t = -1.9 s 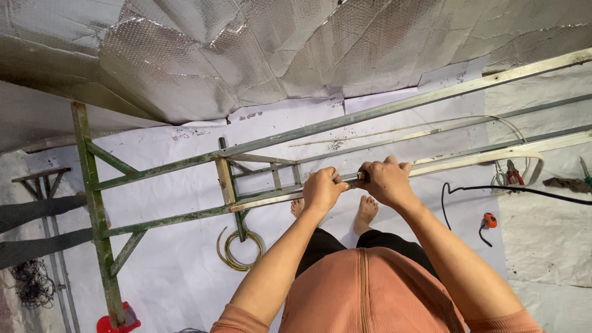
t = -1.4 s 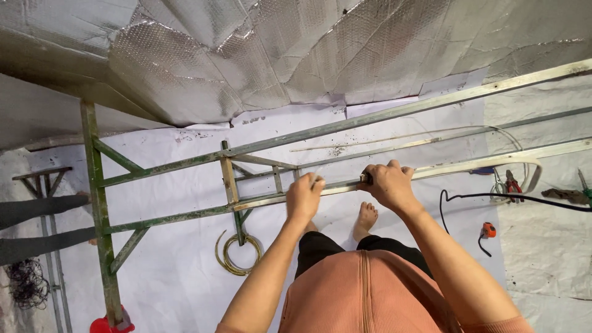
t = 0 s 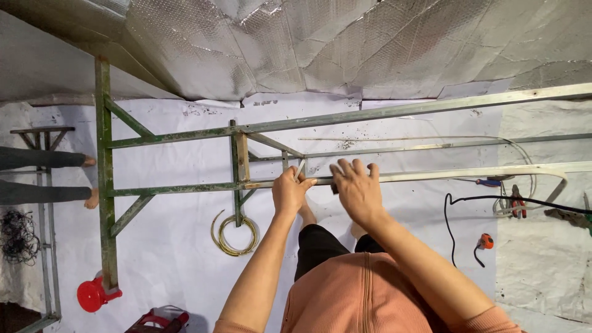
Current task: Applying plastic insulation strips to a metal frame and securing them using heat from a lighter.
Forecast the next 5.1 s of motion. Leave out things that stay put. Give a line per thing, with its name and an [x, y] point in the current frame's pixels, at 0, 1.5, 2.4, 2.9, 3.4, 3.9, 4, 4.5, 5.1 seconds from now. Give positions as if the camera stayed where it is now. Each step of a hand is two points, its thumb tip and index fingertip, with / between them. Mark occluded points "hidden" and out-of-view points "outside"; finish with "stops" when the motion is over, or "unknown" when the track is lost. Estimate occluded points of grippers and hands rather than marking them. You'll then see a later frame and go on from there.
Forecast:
white plastic strip: [414, 177] [385, 179] [406, 179] [429, 178] [434, 176] [428, 180] [432, 179] [414, 176] [443, 172]
yellow lighter: [334, 188] hidden [407, 203] [446, 201] [472, 205] [515, 213] [523, 215] [566, 207] outside
translucent glue stick: [298, 172] [251, 206] [230, 207] [276, 208] [327, 209] [384, 210] [396, 214] [449, 195] [475, 168]
left hand: [315, 183]/[304, 184] [257, 193]/[267, 182] [252, 193]/[263, 180] [348, 196]/[354, 179] [371, 197]/[367, 175] [396, 205]/[404, 194] [413, 205]/[419, 198] [483, 182]/[481, 171] [501, 175]/[490, 171]
right hand: [342, 183]/[332, 170] [290, 201]/[273, 177] [414, 199]/[417, 170] [454, 196]/[462, 168] [473, 192]/[491, 169] [555, 199]/[531, 191] [564, 201]/[541, 197] [548, 199]/[543, 200] [578, 182]/[565, 199]

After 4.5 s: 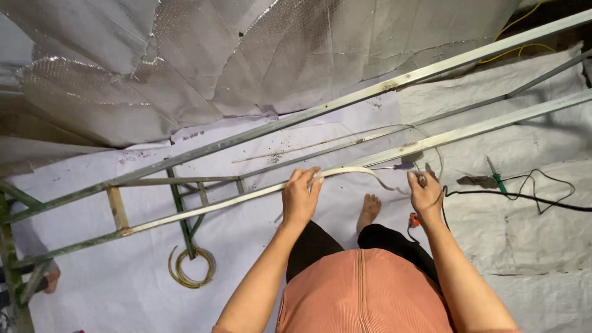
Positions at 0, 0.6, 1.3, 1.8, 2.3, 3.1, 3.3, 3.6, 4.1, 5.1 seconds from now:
white plastic strip: [278, 188] [296, 179] [302, 177] [301, 175] [304, 179] [284, 196] [281, 201] [278, 199] [275, 191] [273, 193]
yellow lighter: [422, 180] [432, 177] [491, 160] [502, 131] [491, 115] [489, 108] [489, 110] [477, 121] [470, 121] [459, 125]
translucent glue stick: [294, 202] [323, 169] [328, 169] [321, 173] [320, 180] [351, 199] [349, 200] [353, 202] [302, 199] [372, 203]
left hand: [320, 183]/[319, 173] [346, 169]/[337, 168] [347, 165]/[338, 168] [344, 162]/[334, 163] [345, 166]/[336, 168] [372, 181]/[364, 154] [376, 183]/[367, 155] [379, 182]/[374, 154] [307, 185]/[315, 198] [400, 176]/[384, 149]
right hand: [405, 176]/[406, 177] [408, 160]/[408, 176] [487, 149]/[487, 148] [479, 136]/[481, 139] [475, 123]/[506, 126] [472, 121]/[502, 117] [472, 124]/[499, 120] [461, 135]/[494, 130] [452, 137]/[487, 126] [442, 141]/[477, 131]

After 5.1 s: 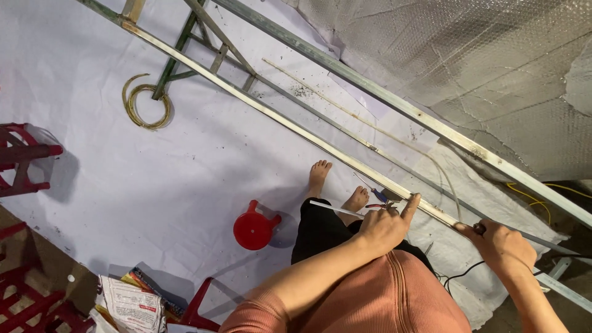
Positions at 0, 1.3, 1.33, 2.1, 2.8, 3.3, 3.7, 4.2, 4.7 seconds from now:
yellow lighter: [479, 228] [475, 225] [475, 225] [472, 228] [456, 233] [437, 234] [431, 231] stops
translucent glue stick: [359, 216] [366, 224] [366, 224] [386, 216] [377, 224] [366, 225] [362, 229] [358, 229] [356, 230]
left hand: [400, 219]/[413, 189] [407, 225]/[423, 194] [408, 224]/[422, 194] [409, 212]/[417, 201] [403, 215]/[408, 214] [390, 221]/[398, 217] [386, 226]/[393, 222] [384, 227]/[392, 224] [382, 227]/[389, 225]
right hand: [455, 227]/[483, 244] [452, 229]/[476, 238] [452, 229]/[475, 237] [459, 227]/[471, 227] [454, 229]/[446, 220] [447, 218]/[438, 220] [438, 219]/[424, 224] [436, 219]/[421, 230] [436, 218]/[418, 228]

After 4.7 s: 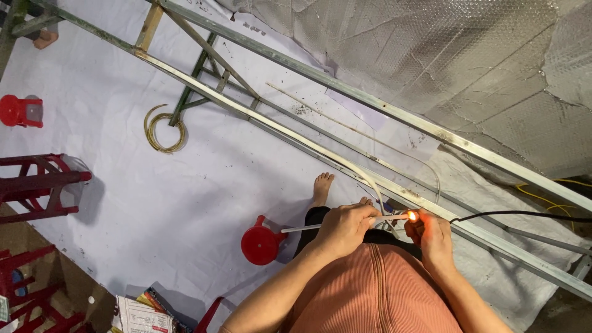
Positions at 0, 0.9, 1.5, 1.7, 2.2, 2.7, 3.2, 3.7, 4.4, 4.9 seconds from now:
yellow lighter: [416, 224] [416, 226] [435, 230] [459, 237] [466, 248] [431, 241] [398, 225] [467, 238] [463, 228] [460, 226]
translucent glue stick: [345, 224] [347, 222] [352, 216] [365, 207] [388, 206] [334, 193] [326, 174] [328, 172] [329, 176] [380, 211]
left hand: [370, 220]/[376, 218] [375, 219]/[380, 218] [386, 218]/[390, 216] [400, 213]/[401, 213] [417, 221]/[411, 220] [363, 190]/[365, 178] [347, 174]/[346, 170] [343, 172]/[342, 167] [354, 176]/[344, 171] [412, 209]/[404, 204]
right hand: [425, 211]/[408, 223] [420, 212]/[415, 235] [457, 216]/[427, 224] [489, 227]/[452, 226] [496, 238]/[459, 236] [413, 241]/[414, 232] [387, 217]/[381, 222] [459, 235]/[452, 236] [447, 221]/[462, 238] [443, 222]/[459, 238]

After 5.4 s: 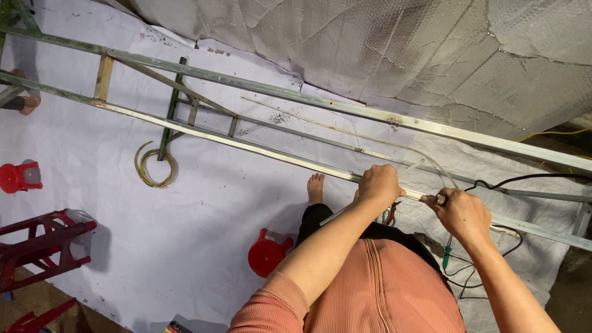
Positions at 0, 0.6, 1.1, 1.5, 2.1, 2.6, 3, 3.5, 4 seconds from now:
yellow lighter: [441, 199] [431, 197] [430, 192] stops
translucent glue stick: [364, 198] [368, 194] [370, 192] [322, 183] [302, 174] [339, 212] [353, 202] [353, 197] [362, 192]
left hand: [401, 192]/[390, 187] [399, 191]/[390, 184] [399, 191]/[393, 179] [335, 175]/[334, 176] [320, 165]/[311, 183] [372, 190]/[357, 204] [402, 192]/[384, 195] [399, 189]/[390, 192] [400, 192]/[387, 182]
right hand: [423, 199]/[443, 211] [418, 199]/[433, 204] [417, 195]/[428, 194] [415, 196]/[426, 195] [412, 194]/[433, 193] [412, 196]/[434, 197] [412, 196]/[436, 194] [411, 197]/[435, 196] [412, 197]/[427, 197]

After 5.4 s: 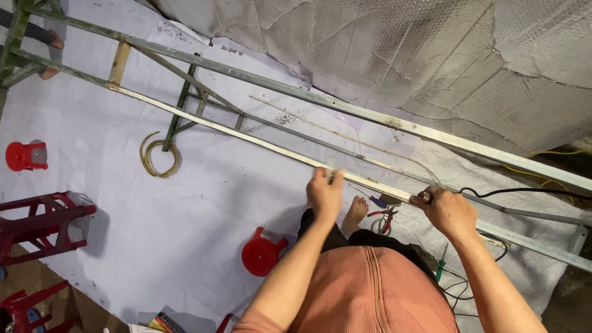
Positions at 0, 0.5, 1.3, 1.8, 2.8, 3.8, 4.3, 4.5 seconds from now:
white plastic strip: [279, 150] [277, 149] [279, 149] [279, 150] [292, 146] [303, 150] [290, 150] [299, 156]
yellow lighter: [426, 197] [425, 195] [426, 197] [423, 197] [489, 221] [477, 238] [472, 245] [485, 260]
translucent glue stick: [327, 182] [323, 190] [368, 201] [384, 194] [372, 215] [358, 200] [382, 192] [401, 209]
left hand: [342, 174]/[332, 176] [328, 162]/[323, 171] [385, 184]/[364, 183] [399, 191]/[377, 188] [385, 197]/[385, 187] [375, 192]/[386, 188] [397, 194]/[394, 199] [419, 207]/[410, 218]
right hand: [415, 202]/[423, 199] [414, 201]/[422, 199] [414, 201]/[422, 201] [411, 199]/[418, 200] [474, 218]/[478, 203] [536, 316]/[535, 310] [462, 250]/[459, 242] [485, 256]/[483, 243]

